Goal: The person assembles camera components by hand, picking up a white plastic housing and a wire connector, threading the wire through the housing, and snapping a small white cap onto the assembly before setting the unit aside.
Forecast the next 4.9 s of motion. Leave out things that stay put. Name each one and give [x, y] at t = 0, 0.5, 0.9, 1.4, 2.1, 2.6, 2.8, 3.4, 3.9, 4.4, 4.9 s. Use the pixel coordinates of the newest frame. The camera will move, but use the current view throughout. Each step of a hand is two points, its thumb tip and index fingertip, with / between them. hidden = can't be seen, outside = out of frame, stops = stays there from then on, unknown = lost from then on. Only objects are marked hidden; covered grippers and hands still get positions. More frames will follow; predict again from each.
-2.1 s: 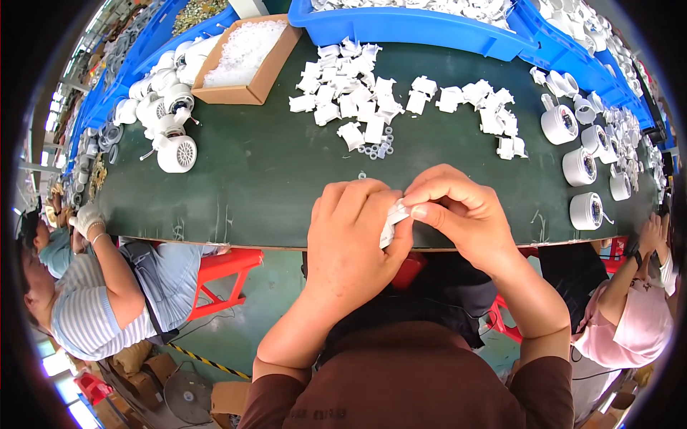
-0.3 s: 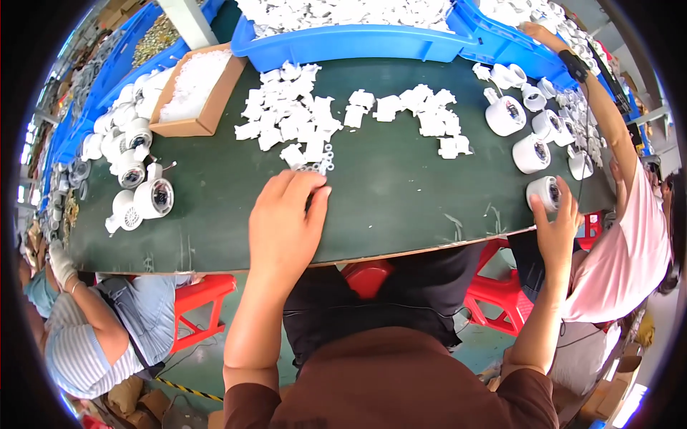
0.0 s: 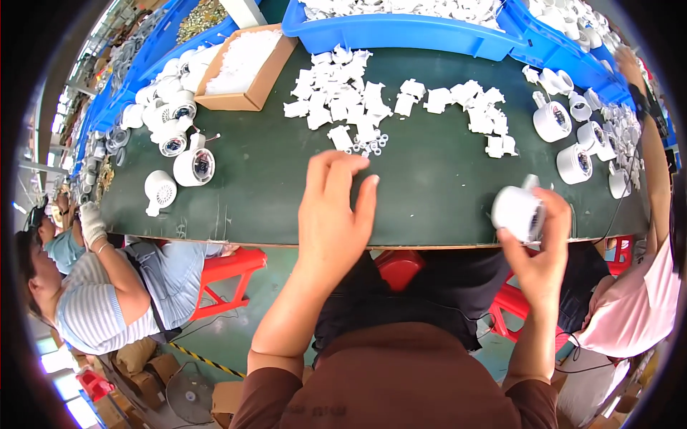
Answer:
white round camera housing: [518, 212] [368, 213] [374, 216] [365, 218] [345, 222] [363, 248] [363, 242] [349, 215] [347, 225] [333, 232] [336, 223]
small white plastic cap: [405, 104] [405, 104] [405, 104] [405, 104] [408, 109] [393, 201] [402, 202] [374, 204] [363, 208] [357, 215] [359, 202]
left hand: [370, 184]/[365, 166] [387, 225]/[373, 168] [391, 224]/[392, 186] [380, 211]/[380, 196] [364, 205]/[369, 198] [366, 223]/[382, 227] [367, 221]/[382, 217] [357, 212]/[363, 180] [370, 223]/[366, 193] [355, 225]/[351, 203] [356, 213]/[352, 192]
right hand: [514, 229]/[538, 192] [412, 230]/[419, 163] [415, 218]/[411, 205] [395, 209]/[393, 201] [425, 118]/[403, 104] [403, 221]/[386, 189] [406, 220]/[388, 191] [377, 227]/[373, 190] [377, 228]/[377, 198] [389, 198]/[387, 192] [385, 161]/[371, 156]

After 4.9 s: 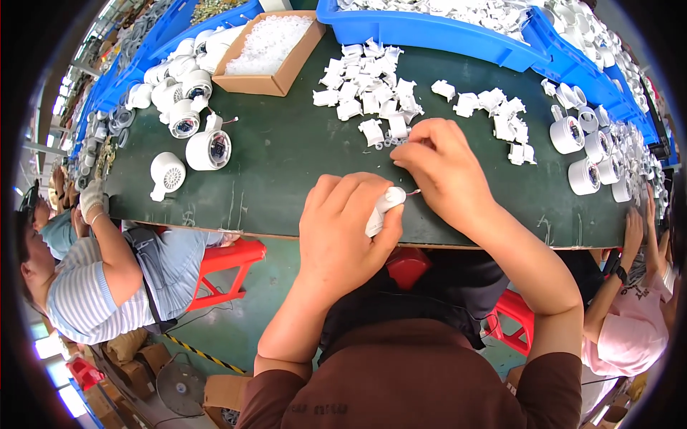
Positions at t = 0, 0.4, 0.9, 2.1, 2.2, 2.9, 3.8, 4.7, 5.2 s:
white round camera housing: [379, 217] [398, 216] [396, 218] [170, 148] [166, 148] [156, 124] stops
white round camera housing: [567, 135] [567, 135] [567, 135] [568, 142] [566, 136] [460, 193] [424, 234] [416, 235] [427, 251]
small white plastic cap: [393, 197] [407, 203] [402, 208] hidden hidden hidden hidden hidden hidden
small white plastic cap: [516, 154] [516, 154] [516, 154] [516, 154] [516, 154] [516, 154] [516, 154] [514, 154] [482, 181]
left hand: [386, 208]/[386, 187] [404, 214]/[400, 195] [402, 215]/[400, 196] [208, 136]/[184, 118] [207, 132]/[183, 115] [405, 219]/[383, 152] [426, 228]/[426, 209] [418, 221]/[419, 215] [419, 218]/[428, 223]
right hand: [414, 159]/[402, 153] [429, 205]/[417, 195] [413, 201]/[410, 193] [562, 133]/[574, 118] [564, 133]/[575, 117] [468, 219]/[487, 165] [441, 225]/[443, 217] [509, 153]/[520, 139] [486, 192]/[485, 151]

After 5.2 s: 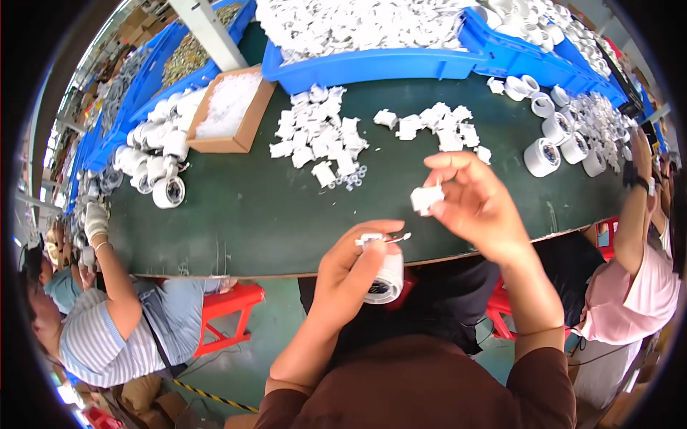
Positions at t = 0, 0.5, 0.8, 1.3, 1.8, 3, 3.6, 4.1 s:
white round camera housing: [382, 272] [354, 254] [353, 245] [356, 247] [343, 255] [359, 253] [354, 256] [161, 198]
small white plastic cap: [426, 198] [389, 237] [363, 237] [353, 235] [347, 241] [359, 242] [361, 237] hidden
left hand: [372, 244]/[386, 246] [351, 236]/[359, 229] [352, 240]/[354, 214] [363, 248]/[356, 220] [352, 250]/[349, 229] [369, 247]/[359, 230] [365, 245]/[358, 235] [236, 226]/[209, 203]
right hand: [434, 207]/[425, 169] [394, 253]/[378, 223] [373, 253]/[360, 218] [365, 254]/[361, 224] [376, 222]/[370, 218] [372, 233]/[368, 231] [373, 228]/[362, 228] [524, 156]/[546, 136]

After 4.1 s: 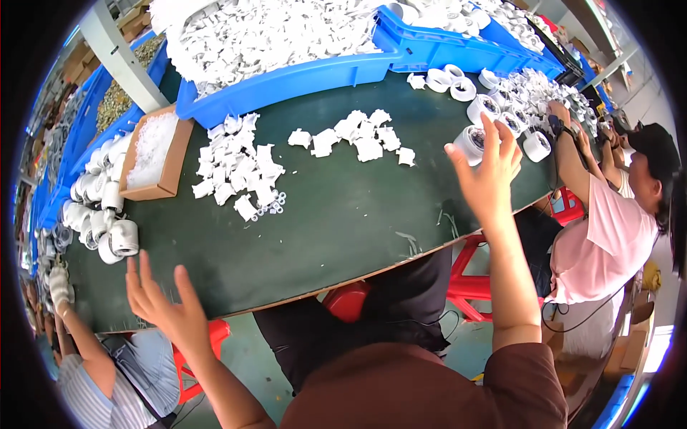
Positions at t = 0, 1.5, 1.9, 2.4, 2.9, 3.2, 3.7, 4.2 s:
white round camera housing: [471, 145] [291, 283] [288, 290] [290, 291] [286, 289] [283, 291] [286, 289] [272, 282]
small white plastic cap: [406, 157] [406, 157] [403, 156] [388, 223] [398, 221] [399, 220] [360, 222] [329, 246]
left hand: [178, 269]/[149, 250] [297, 275]/[297, 263] [292, 276]/[293, 269] [289, 278]/[290, 270] [284, 278]/[285, 270] [282, 279]/[283, 272] [286, 275]/[286, 268] [265, 266]/[269, 257]
right hand: [455, 149]/[477, 125] [315, 265]/[310, 261] [400, 179]/[401, 164] [383, 230]/[380, 218] [381, 233]/[378, 210] [404, 219]/[408, 209] [383, 226]/[375, 214] [341, 256]/[313, 234]

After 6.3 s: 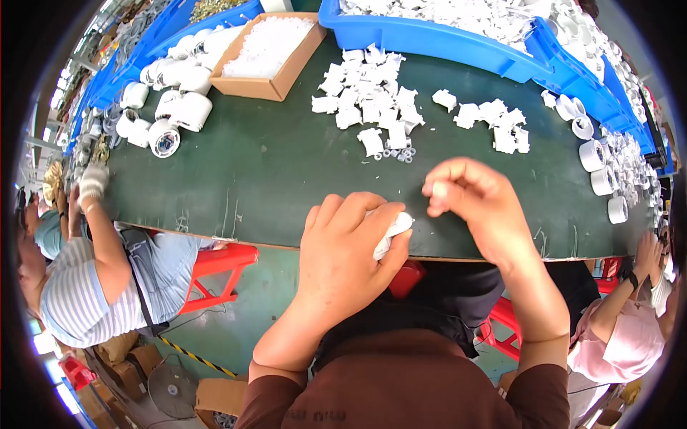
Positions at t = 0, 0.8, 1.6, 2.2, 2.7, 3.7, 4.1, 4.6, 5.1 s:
white round camera housing: [389, 236] [379, 236] [207, 126] stops
white round camera housing: hidden hidden hidden hidden [581, 144] [418, 221] [379, 232] [386, 235] [398, 242]
white round camera housing: [593, 156] [593, 156] [593, 156] [593, 156] [540, 108] [562, 133] stops
white round camera housing: [603, 181] [603, 181] [603, 181] [603, 181] [542, 165] stops
white round camera housing: [617, 210] [617, 210] [617, 210] [593, 185] [561, 191] [568, 190] stops
white round camera housing: hidden hidden hidden [599, 140] [562, 133] [578, 163] stops
left hand: [395, 232]/[398, 212] [388, 228]/[388, 212] [260, 180]/[223, 144] [286, 188]/[259, 149] [286, 187]/[263, 152] [416, 260]/[395, 180] [387, 245]/[386, 188] [389, 230]/[391, 207] [402, 229]/[402, 215]
right hand: [432, 187]/[430, 183] [404, 214]/[400, 211] [535, 161]/[543, 150] [594, 143]/[597, 132] [554, 135]/[557, 119] [438, 239]/[416, 222] [424, 233]/[426, 178] [418, 234]/[417, 224] [417, 232]/[417, 224]

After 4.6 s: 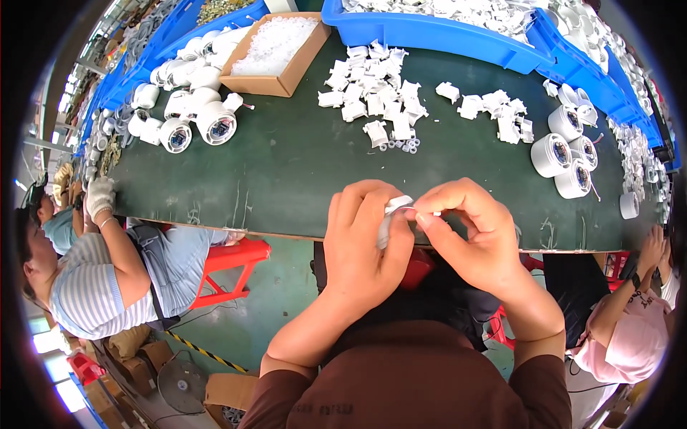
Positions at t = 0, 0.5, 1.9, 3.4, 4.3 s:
white round camera housing: [391, 223] [403, 230] [405, 245] [404, 223] [397, 226]
small white plastic cap: [470, 106] [470, 106] [430, 200] [405, 208] [409, 207]
left hand: [394, 219]/[395, 196] [406, 217]/[406, 204] [401, 205]/[418, 203] [405, 226]/[406, 195] [406, 217]/[406, 196]
right hand: [422, 221]/[420, 211] [421, 220]/[421, 212] [443, 216]/[443, 198] [403, 234]/[416, 202] [414, 149]/[420, 141]

